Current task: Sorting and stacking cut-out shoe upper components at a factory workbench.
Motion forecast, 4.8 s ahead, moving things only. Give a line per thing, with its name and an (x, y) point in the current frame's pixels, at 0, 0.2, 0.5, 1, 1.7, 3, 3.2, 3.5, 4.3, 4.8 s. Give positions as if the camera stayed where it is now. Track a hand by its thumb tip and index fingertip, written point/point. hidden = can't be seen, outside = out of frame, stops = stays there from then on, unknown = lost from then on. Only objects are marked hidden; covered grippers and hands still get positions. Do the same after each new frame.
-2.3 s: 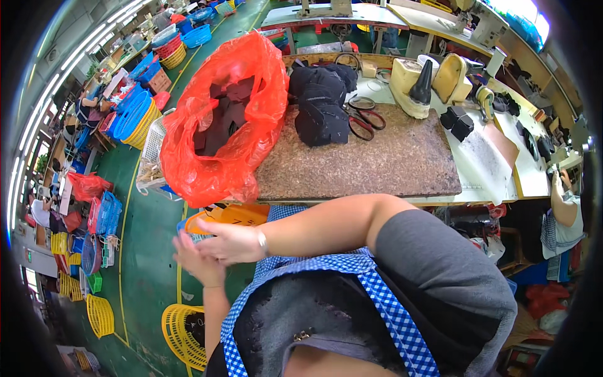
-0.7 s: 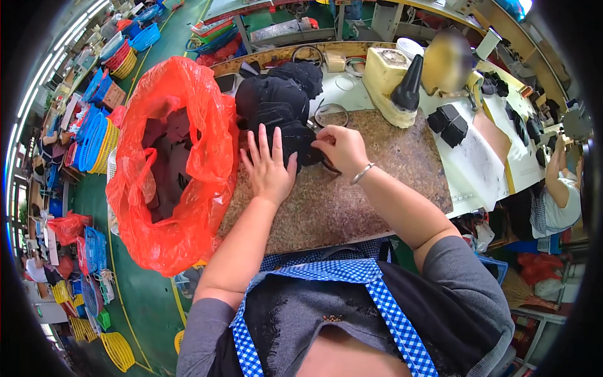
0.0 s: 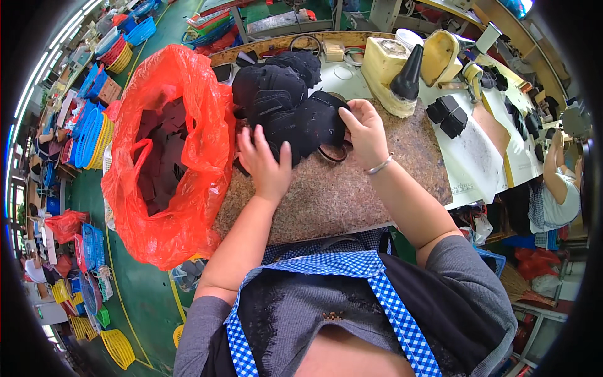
bunch of gray cut-out pieces: (164, 151) (164, 151) (164, 151) (164, 151) (164, 151) (164, 151) (164, 151) (164, 151) (166, 143) (139, 152)
black notched fabric piece: (320, 120) (310, 133) (255, 157) (250, 175) (224, 178) (272, 196) (277, 140) (284, 139) stops
left hand: (284, 143)/(257, 125) (296, 159)/(291, 147) (267, 164)/(264, 150) (271, 185)/(270, 172) (241, 190)/(245, 179) (274, 209)/(274, 199) (278, 148)/(280, 149) (232, 168)/(231, 168) (162, 157)/(156, 147) (139, 157)/(132, 155)
right hand: (341, 108)/(347, 107) (328, 118)/(332, 113) (299, 144)/(302, 129) (285, 175)/(279, 169) (262, 177)/(258, 169) (289, 183)/(289, 178) (329, 147)/(335, 158) (287, 238)/(272, 222) (206, 151)/(192, 138) (194, 172)/(179, 131)

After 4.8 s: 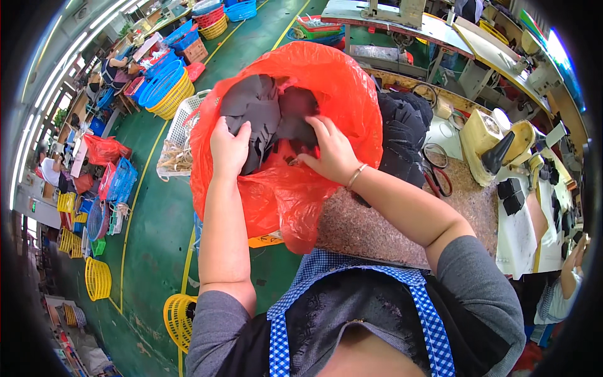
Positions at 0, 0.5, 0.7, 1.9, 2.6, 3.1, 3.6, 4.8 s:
red plastic bag: (285, 143) (298, 146) (297, 148) (264, 114) (327, 118) (320, 134) stops
bunch of gray cut-out pieces: (251, 118) (303, 126) (325, 104) (443, 143) (450, 138) stops
black notched fabric piece: (394, 168) (394, 168) (394, 168) (394, 168) (394, 168) (394, 168) (392, 168) (393, 220)
gray notched cut-out piece: hidden hidden hidden hidden hidden (448, 185) (427, 198) (353, 186)
left hand: (252, 123)/(241, 117) (279, 117)/(279, 117) (286, 133)/(273, 122) (279, 139)/(274, 119) (330, 162)/(328, 155) (354, 180)/(347, 157) (389, 179)/(383, 164) (358, 191)/(355, 184)
right hand: (302, 162)/(307, 118) (315, 119)/(317, 101) (345, 96)/(342, 87) (452, 152)/(465, 146) (450, 162)/(452, 147) (454, 179)/(456, 173) (443, 201)/(442, 197) (417, 290)/(415, 277)

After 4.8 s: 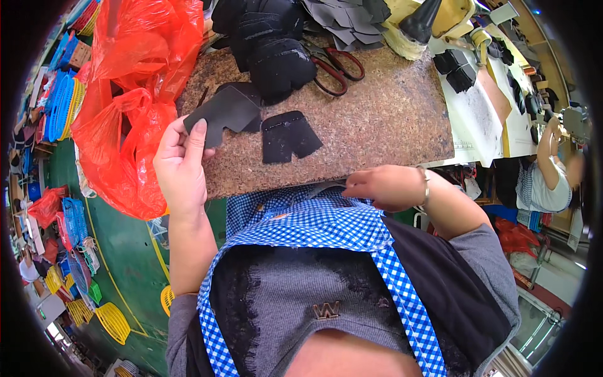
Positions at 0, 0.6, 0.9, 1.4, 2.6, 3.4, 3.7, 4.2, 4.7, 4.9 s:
gray notched cut-out piece: (221, 115) (289, 140) (282, 140) (288, 147) hidden hidden hidden hidden hidden hidden
black notched fabric piece: (243, 102) (243, 102) (243, 102) (231, 110) (291, 139) stops
gray notched cut-out piece: hidden hidden hidden hidden (360, 54) (285, 95) (280, 125) (289, 137) (289, 140) (286, 142)
left hand: (212, 125)/(209, 116) (278, 146)/(262, 136) (273, 147)/(261, 139) (221, 110)/(209, 102) (334, 60)/(346, 38) (281, 105)/(277, 103) (265, 117)/(258, 120) (278, 143)/(278, 129) (275, 145)/(264, 131) (274, 150)/(262, 133)
right hand: (358, 208)/(350, 193) (304, 141)/(310, 111) (308, 147)/(296, 131) (346, 24)/(343, 8) (368, 47)/(367, 40) (309, 115)/(314, 84) (306, 105)/(304, 104) (300, 136)/(309, 106) (308, 144)/(310, 114) (313, 144)/(298, 126)

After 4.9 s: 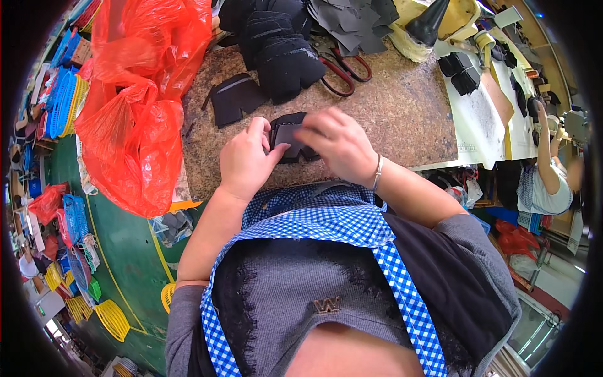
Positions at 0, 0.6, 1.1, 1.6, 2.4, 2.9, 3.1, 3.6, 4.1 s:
black notched fabric piece: (237, 99) (240, 96) (233, 105) (179, 73) (299, 133) stops
gray notched cut-out piece: hidden (303, 105) (265, 145) (258, 91) (301, 133) (296, 138) (294, 142) (299, 145) (299, 145)
black notched fabric piece: hidden hidden hidden (240, 109) (240, 109) (240, 109) (240, 109) (235, 111) (207, 101)
left hand: (280, 148)/(268, 131) (244, 110)/(236, 94) (222, 100)/(226, 99) (181, 97)/(179, 93) (293, 140)/(283, 124) (289, 145)/(271, 131) (257, 119)/(245, 111) (223, 108)/(212, 102) (195, 102)/(189, 102)
right hand: (319, 143)/(305, 125) (320, 94)/(317, 96) (259, 130)/(261, 123) (276, 79)/(273, 79) (311, 126)/(316, 111) (320, 136)/(315, 122) (317, 149)/(308, 142) outside (335, 1)/outside

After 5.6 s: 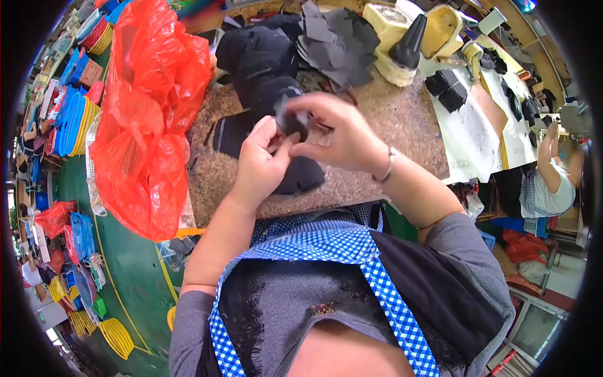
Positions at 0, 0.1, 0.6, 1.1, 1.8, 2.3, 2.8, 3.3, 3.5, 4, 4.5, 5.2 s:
gray notched cut-out piece: (292, 115) (296, 130) (296, 169) (294, 170) (299, 170) hidden hidden hidden hidden hidden hidden hidden
black notched fabric piece: (234, 134) (234, 134) (234, 134) (234, 134) (270, 154) (293, 167) (293, 167) (293, 167) (293, 167) (293, 167) (293, 167) hidden
gray notched cut-out piece: hidden hidden hidden hidden (324, 53) (332, 84) (317, 134) (292, 169) (291, 169) (293, 172) (293, 172) hidden
black notched fabric piece: hidden hidden hidden hidden hidden hidden hidden (281, 107) (281, 107) (284, 99) (280, 104) (306, 171)
gray notched cut-out piece: hidden hidden hidden hidden hidden hidden hidden hidden hidden hidden (343, 39) (333, 53)
left hand: (285, 132)/(285, 124) (290, 146)/(287, 138) (283, 175)/(269, 178) (285, 173)/(271, 174) (258, 158)/(246, 140) (322, 91)/(330, 62) (301, 139)/(300, 136) (279, 172)/(268, 166) (281, 174)/(278, 162) (270, 105)/(260, 91) (267, 106)/(262, 103) (310, 150)/(305, 130)
right hand: (315, 104)/(325, 73) (301, 138)/(297, 114) (307, 156)/(306, 143) (313, 165)/(306, 146) (331, 61)/(328, 46) (351, 88)/(351, 84) (319, 133)/(318, 116) (304, 177)/(314, 153) (307, 182)/(304, 169) (315, 90)/(317, 85) (347, 24)/(349, 26) (347, 52)/(346, 54)

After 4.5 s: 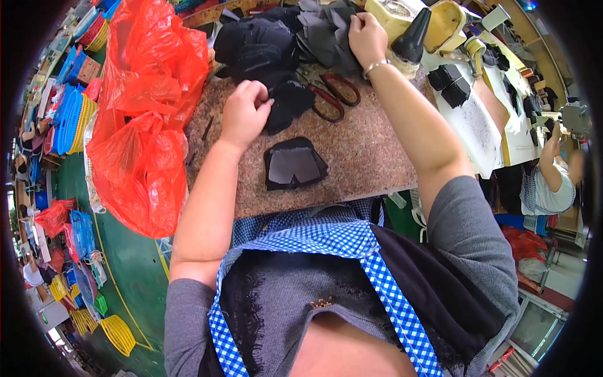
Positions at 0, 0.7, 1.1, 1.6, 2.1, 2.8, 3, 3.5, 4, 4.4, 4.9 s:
black notched fabric piece: (281, 98) (308, 166) (297, 163) (297, 163) (297, 163) (297, 163) (297, 163) hidden hidden hidden hidden
gray notched cut-out piece: (345, 33) (335, 46) (301, 120) (298, 162) (289, 165) (293, 163) (293, 163) hidden hidden hidden hidden
black notched fabric piece: hidden (283, 97) (283, 97) (283, 97) (283, 97) (286, 97) (281, 97) (301, 159) (297, 165) stops
gray notched cut-out piece: hidden hidden hidden hidden hidden (333, 59) (333, 59) (339, 60) (348, 77) (295, 156) (298, 161)
left hand: (267, 100)/(262, 97) (312, 144)/(307, 124) (294, 129)/(293, 119) (289, 164)/(275, 150) (281, 127)/(274, 120) (275, 102)/(262, 98) (268, 103)/(260, 101) (290, 155)/(282, 133) (284, 140)/(274, 128) (283, 151)/(281, 147) (284, 166)/(279, 156)
right hand: (349, 18)/(351, 20) (350, 45)/(349, 48) (311, 123)/(317, 106) (314, 168)/(320, 140) (306, 174)/(296, 162) (335, 71)/(350, 62) (335, 71)/(348, 63) (344, 65)/(350, 70) (364, 75)/(370, 76) (310, 149)/(317, 136) (313, 156)/(317, 137)

